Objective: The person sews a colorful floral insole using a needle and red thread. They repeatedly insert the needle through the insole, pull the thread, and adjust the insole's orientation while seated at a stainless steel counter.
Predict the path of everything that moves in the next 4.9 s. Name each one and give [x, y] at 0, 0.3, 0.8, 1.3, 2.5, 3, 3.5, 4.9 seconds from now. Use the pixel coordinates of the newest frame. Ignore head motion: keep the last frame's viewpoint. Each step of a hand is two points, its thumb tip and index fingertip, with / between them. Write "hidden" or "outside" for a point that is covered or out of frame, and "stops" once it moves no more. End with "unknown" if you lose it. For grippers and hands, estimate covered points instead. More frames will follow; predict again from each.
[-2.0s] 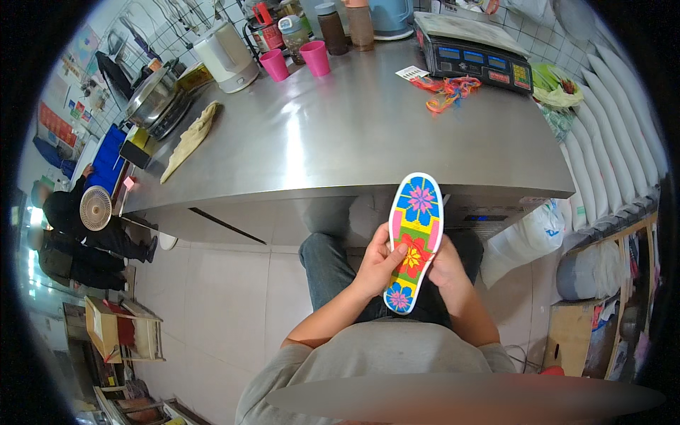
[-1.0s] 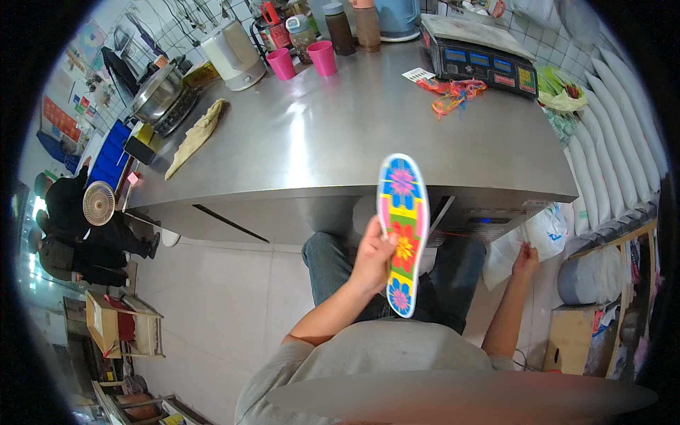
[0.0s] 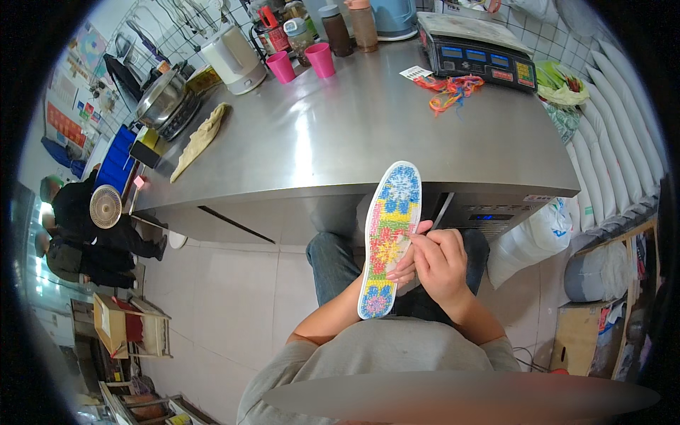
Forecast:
colorful floral insole: [389, 240] [389, 241] [390, 241] [421, 240] [409, 239] [395, 233] [383, 226] [408, 235]
sewing needle with red thread: [407, 237] [405, 238] [404, 238] hidden [411, 234] [544, 248] [562, 241] [412, 238]
left hand: [389, 224]/[431, 223] [387, 222]/[432, 224] [389, 223]/[432, 225] [412, 234]/[407, 215] [410, 241]/[412, 233] [392, 230]/[395, 221] [380, 227]/[381, 217] [405, 242]/[407, 227]
right hand: [419, 247]/[416, 236] [418, 248]/[415, 238] [417, 248]/[414, 237] [419, 232]/[418, 223] [417, 238]/[417, 233] [536, 250]/[531, 254] [568, 244]/[563, 243] [418, 246]/[419, 236]

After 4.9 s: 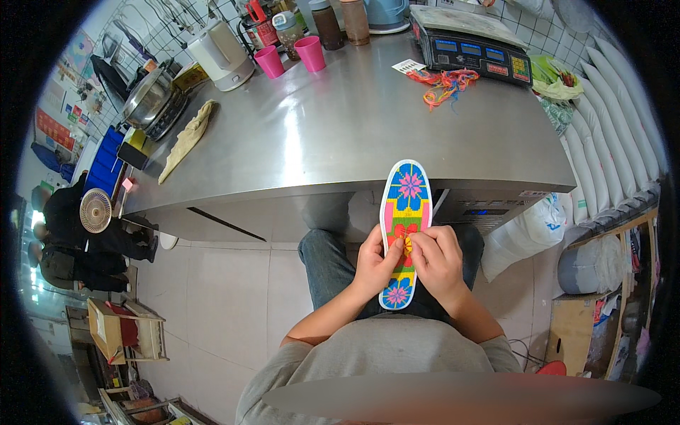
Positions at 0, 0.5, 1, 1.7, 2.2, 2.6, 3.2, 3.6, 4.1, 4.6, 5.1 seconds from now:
colorful floral insole: [404, 234] [404, 233] [406, 231] [417, 241] [404, 234] [411, 240] [358, 229] [309, 237] [340, 312] [348, 317] [363, 305]
sewing needle with red thread: [408, 237] [408, 237] [407, 238] [496, 229] [527, 226] [523, 233] [528, 211] [554, 226] [563, 225] [534, 224] [445, 251]
left hand: [401, 241]/[402, 225] [402, 240]/[402, 225] [402, 241]/[396, 217] [406, 241]/[407, 217] [394, 233]/[394, 211] [400, 239]/[401, 216] [353, 216]/[387, 204] [316, 221]/[329, 238] [393, 293]/[412, 275] [400, 284]/[412, 286] [387, 262]/[399, 268]

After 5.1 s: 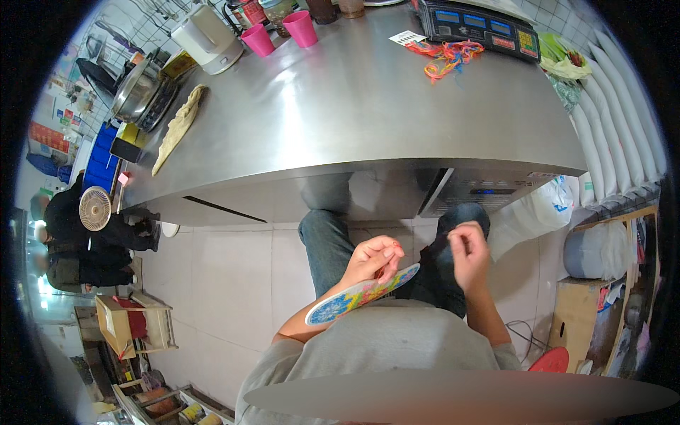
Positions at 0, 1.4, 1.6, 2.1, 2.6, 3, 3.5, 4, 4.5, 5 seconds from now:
colorful floral insole: [362, 294] [363, 298] [363, 298] [365, 301] [363, 299] [361, 299] [361, 294] [377, 267] [424, 242] [376, 220]
sewing needle with red thread: [449, 234] [414, 248] [413, 249] [413, 254] [431, 232] [545, 211] [582, 233] [570, 230] [569, 242] [415, 224]
left hand: [387, 248]/[400, 254] [394, 251]/[408, 258] [396, 253]/[409, 259] [404, 258]/[411, 266] [400, 253]/[409, 260] [394, 251]/[403, 258] [386, 251]/[399, 261] [362, 248]/[393, 264] [406, 257]/[413, 246] [380, 215]/[415, 213]
right hand: [453, 239]/[455, 237] [425, 250]/[421, 243] [420, 250]/[419, 242] [420, 244]/[423, 240] [433, 230]/[432, 232] [543, 213]/[541, 214] [589, 241]/[585, 238] [576, 232]/[574, 231] [576, 243]/[575, 242] [433, 230]/[435, 223]

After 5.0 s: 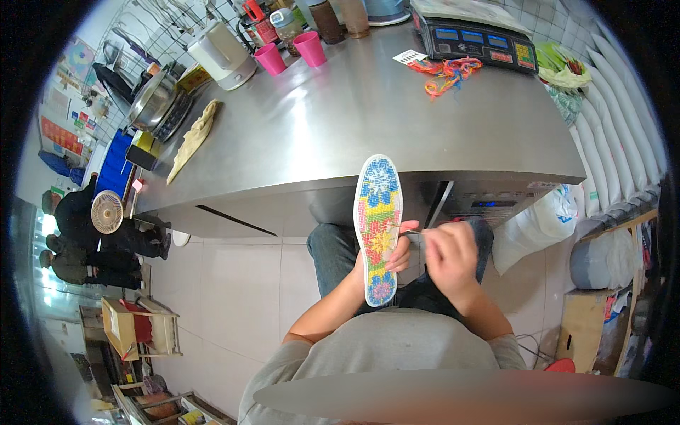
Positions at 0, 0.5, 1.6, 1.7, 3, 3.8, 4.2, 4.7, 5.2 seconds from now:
colorful floral insole: [379, 231] [381, 234] [421, 242] [421, 242] [410, 242] [379, 223] [401, 227] [404, 229] [413, 228]
sewing needle with red thread: [415, 234] [398, 233] hidden hidden [407, 234] [567, 234] [403, 230] [404, 231] [407, 235]
left hand: [383, 226]/[417, 224] [381, 228]/[388, 262] [412, 240]/[411, 223] [412, 241]/[411, 223] [410, 243]/[409, 234] [376, 223]/[376, 212] [399, 233]/[399, 218] [402, 235]/[400, 219] [404, 237]/[401, 216]
right hand: [433, 239]/[434, 232] [410, 243]/[407, 235] [428, 220]/[418, 210] [428, 220]/[418, 210] [412, 238]/[414, 236] [568, 241]/[565, 240] [412, 238]/[411, 228] [411, 240]/[410, 230] [410, 233]/[448, 185]

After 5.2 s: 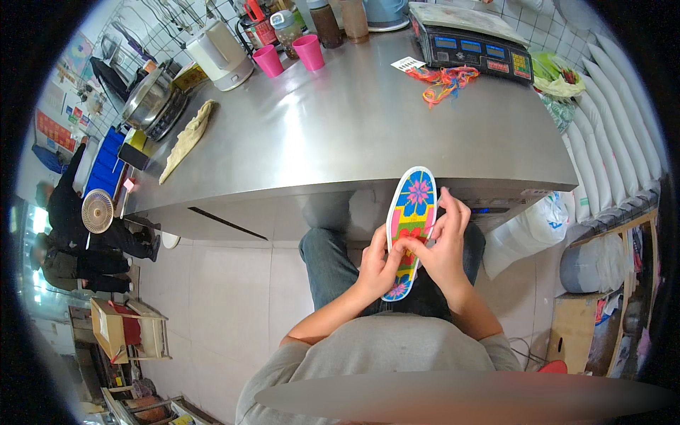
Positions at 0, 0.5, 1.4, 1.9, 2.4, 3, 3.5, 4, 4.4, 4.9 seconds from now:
colorful floral insole: [409, 234] [418, 241] [370, 234] [379, 238] [380, 238] [419, 239] [411, 239] [374, 222] [403, 232] [408, 236]
sewing needle with red thread: [404, 240] [456, 238] [515, 235] [400, 236] hidden hidden [409, 230] [617, 268] [431, 235] [409, 236]
left hand: [400, 243]/[396, 222] [404, 245]/[405, 223] [370, 225]/[403, 211] [380, 227]/[419, 225] [383, 226]/[421, 224] [413, 241]/[405, 215] [410, 241]/[412, 229] [372, 221]/[373, 213] [398, 235]/[399, 223] [404, 241]/[405, 229]
right hand: [406, 238]/[445, 192] [424, 230]/[408, 224] [526, 234]/[521, 232] [413, 244]/[409, 236] unknown

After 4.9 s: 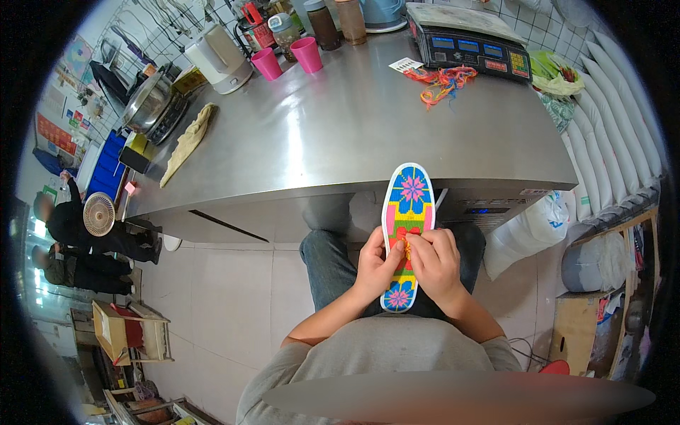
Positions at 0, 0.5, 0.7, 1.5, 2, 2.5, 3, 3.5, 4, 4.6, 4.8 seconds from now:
colorful floral insole: [406, 237] [406, 237] [407, 234] [414, 237] [401, 234] [366, 236] [373, 239] [374, 239] [398, 240] [409, 236] [409, 237]
sewing needle with red thread: [407, 237] [407, 236] [405, 237] [492, 222] [523, 215] [485, 235] [393, 239] [393, 239] [408, 235] [405, 231] [405, 230]
left hand: [402, 242]/[403, 230] [403, 242]/[403, 227] [403, 244]/[394, 220] [402, 242]/[401, 218] [392, 236]/[391, 213] [363, 223]/[403, 209] [368, 225]/[414, 219] [370, 225]/[416, 221] [392, 235]/[403, 213] [405, 239]/[404, 221] [406, 242]/[408, 230]
right hand: [414, 248]/[412, 236] [415, 250]/[412, 237] [409, 250]/[407, 236] [425, 227]/[421, 217] [536, 220]/[532, 218] [498, 235]/[495, 236] [407, 249]/[403, 240] [409, 249]/[403, 240] [410, 238]/[410, 230] [435, 221]/[436, 211] [415, 232]/[418, 229]

